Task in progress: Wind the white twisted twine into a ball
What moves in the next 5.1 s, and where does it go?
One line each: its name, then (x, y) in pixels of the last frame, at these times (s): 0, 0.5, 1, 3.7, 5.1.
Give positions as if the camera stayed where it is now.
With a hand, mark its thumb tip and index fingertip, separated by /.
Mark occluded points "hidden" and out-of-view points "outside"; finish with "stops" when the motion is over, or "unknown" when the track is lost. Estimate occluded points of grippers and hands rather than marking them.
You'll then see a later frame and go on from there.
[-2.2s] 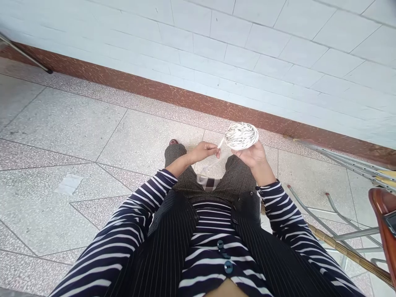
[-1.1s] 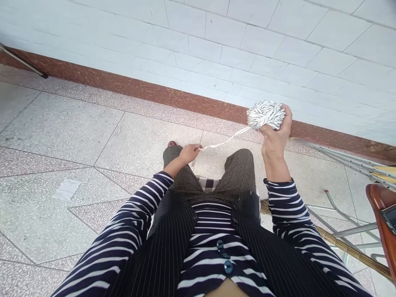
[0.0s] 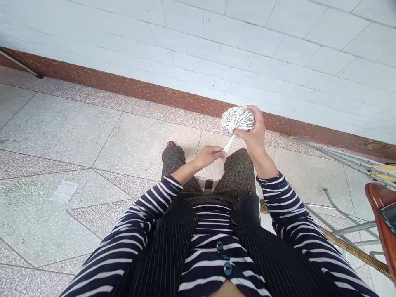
large skein of white twine: (238, 120) (232, 138) (221, 153) (215, 146) (224, 122)
left hand: (229, 153)/(227, 158) (220, 157)/(214, 166) (212, 146)/(212, 152) (206, 161)/(207, 170) (216, 156)/(219, 158)
right hand: (232, 130)/(245, 108) (230, 146)/(234, 130) (224, 157)/(222, 143) (216, 142)/(214, 144) (210, 166)/(213, 160)

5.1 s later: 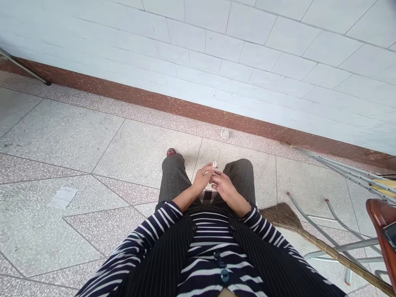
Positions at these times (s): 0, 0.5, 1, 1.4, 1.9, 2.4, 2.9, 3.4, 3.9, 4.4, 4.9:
small ball of white twine: (215, 166) (222, 171) (221, 167) (223, 156) (214, 170) (217, 162) (225, 158) (222, 153) (220, 160) (212, 179) (216, 174)
left hand: (216, 167)/(219, 169) (212, 166)/(215, 165) (216, 157)/(219, 159) (217, 165)/(216, 171) (213, 161)/(210, 167) (215, 164)/(216, 164) (215, 161)/(216, 164) (218, 171)/(216, 176) (213, 163)/(214, 166) (211, 173)/(211, 176) (208, 175)/(205, 178)
right hand: (209, 177)/(212, 171) (219, 172)/(217, 173) (219, 169)/(215, 170) (221, 158)/(216, 152) (215, 172)/(209, 169) (217, 166)/(211, 158) (224, 162)/(218, 151) (221, 156)/(218, 149) (222, 167)/(215, 154) (217, 194)/(206, 183) (214, 194)/(210, 177)

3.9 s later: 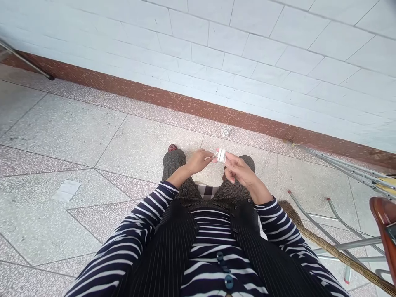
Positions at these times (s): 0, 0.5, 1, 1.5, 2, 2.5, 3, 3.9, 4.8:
small ball of white twine: (222, 155) (214, 173) (217, 169) (223, 157) (222, 157) (216, 180) (215, 176) (222, 168) (220, 165)
left hand: (215, 159)/(215, 161) (213, 168)/(212, 171) (209, 170)/(207, 173) (212, 173)/(210, 176) (212, 172)/(209, 178) (212, 169)/(212, 173) (212, 168)/(212, 171) (214, 161)/(213, 168) (216, 154)/(216, 158)
right hand: (224, 161)/(217, 148) (218, 188)/(207, 177) (216, 188)/(212, 172) (219, 178)/(217, 158) (218, 180)/(215, 159) (220, 194)/(211, 183) (216, 195)/(211, 180) (217, 179)/(215, 174) (221, 182)/(215, 170)

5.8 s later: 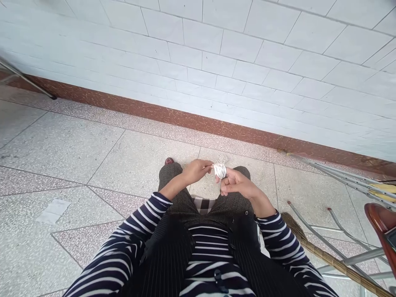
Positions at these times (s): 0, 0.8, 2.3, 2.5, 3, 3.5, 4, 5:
small ball of white twine: (220, 171) (222, 162) (213, 171) (211, 173) (216, 166) (216, 170) (213, 176) (217, 165)
left hand: (213, 166)/(210, 173) (219, 167)/(224, 158) (207, 167)/(210, 173) (207, 163)/(208, 169) (214, 181)/(210, 190) (213, 173)/(209, 181) (209, 168)/(208, 176) (214, 173)/(210, 179)
right hand: (220, 190)/(212, 172) (220, 168)/(216, 165) (212, 170)/(214, 167) (214, 174)/(213, 171) (215, 168)/(218, 164) (220, 171)/(219, 167) (215, 178)/(214, 173) (217, 165)/(220, 161)

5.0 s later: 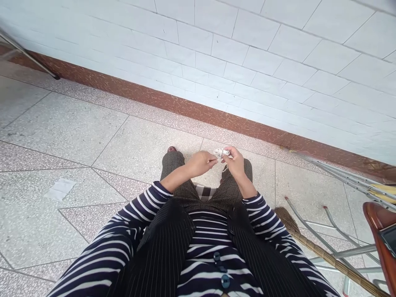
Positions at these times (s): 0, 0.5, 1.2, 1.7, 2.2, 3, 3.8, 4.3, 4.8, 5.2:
small ball of white twine: (221, 154) (216, 159) (223, 157) (216, 167) (220, 168) (216, 169) (250, 148) (301, 174) (324, 160) (229, 145)
left hand: (218, 161)/(213, 168) (217, 156)/(217, 161) (217, 170)/(213, 177) (216, 157)/(211, 163) (216, 173)/(210, 178) (215, 166)/(212, 170) (203, 159)/(200, 165) (172, 106)/(176, 107) unknown
right hand: (221, 154)/(224, 151) (220, 162)/(220, 157) (223, 158)/(225, 155) (215, 173)/(218, 167) (218, 172)/(221, 166) (217, 172)/(219, 167) (249, 155)/(253, 147) (303, 182)/(289, 169) (316, 169)/(317, 155) (231, 150)/(234, 145)

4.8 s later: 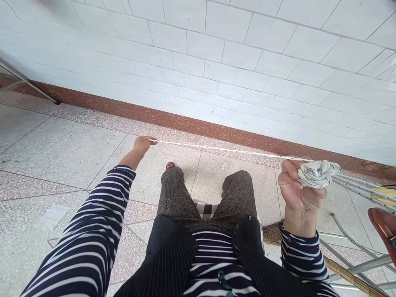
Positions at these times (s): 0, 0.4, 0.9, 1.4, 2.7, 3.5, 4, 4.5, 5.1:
small ball of white twine: (318, 173) (227, 161) (228, 160) (223, 159) (217, 175) (215, 178) (231, 156) (231, 160) (234, 155)
right hand: (312, 183)/(312, 168) (229, 167)/(232, 161) (229, 165)/(232, 161) (223, 163)/(225, 159) (217, 179)/(216, 163) (214, 183)/(216, 176) (229, 159)/(234, 155) (228, 164)/(234, 158) (230, 158)/(235, 154)

